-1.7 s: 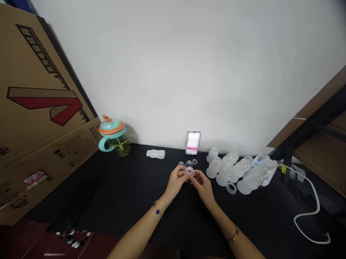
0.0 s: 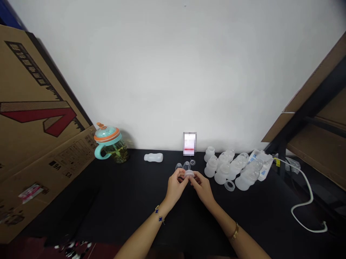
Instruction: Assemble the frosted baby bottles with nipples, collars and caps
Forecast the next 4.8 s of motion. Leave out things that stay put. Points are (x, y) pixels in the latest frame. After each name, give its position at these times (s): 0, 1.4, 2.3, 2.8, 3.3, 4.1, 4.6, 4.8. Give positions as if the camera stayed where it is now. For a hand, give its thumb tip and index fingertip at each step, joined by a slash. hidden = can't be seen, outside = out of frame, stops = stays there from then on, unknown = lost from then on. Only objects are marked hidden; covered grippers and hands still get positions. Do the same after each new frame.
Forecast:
left hand: (189, 176)/(188, 174) (189, 177)/(188, 180) (189, 177)/(187, 181) stops
right hand: (189, 176)/(187, 175) (189, 176)/(188, 179) (189, 177)/(190, 181) (189, 177)/(190, 181) (189, 177)/(190, 181) (190, 177)/(191, 182) (190, 177)/(190, 181) (190, 177)/(189, 175)

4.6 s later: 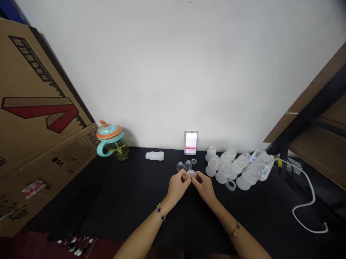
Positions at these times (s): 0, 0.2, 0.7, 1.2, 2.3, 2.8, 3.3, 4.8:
left hand: (190, 176)/(187, 181) (189, 176)/(187, 181) (188, 174)/(188, 176) (187, 173)/(188, 175) (188, 173)/(188, 172) (189, 170)/(188, 167) (188, 169)/(190, 169) (191, 172)/(191, 169)
right hand: (191, 176)/(192, 180) (191, 176)/(190, 174) (191, 175)/(190, 177) (189, 175)/(189, 175) (190, 175)/(190, 173) (189, 177)/(190, 169) (191, 176)/(190, 169) (193, 174)/(193, 171)

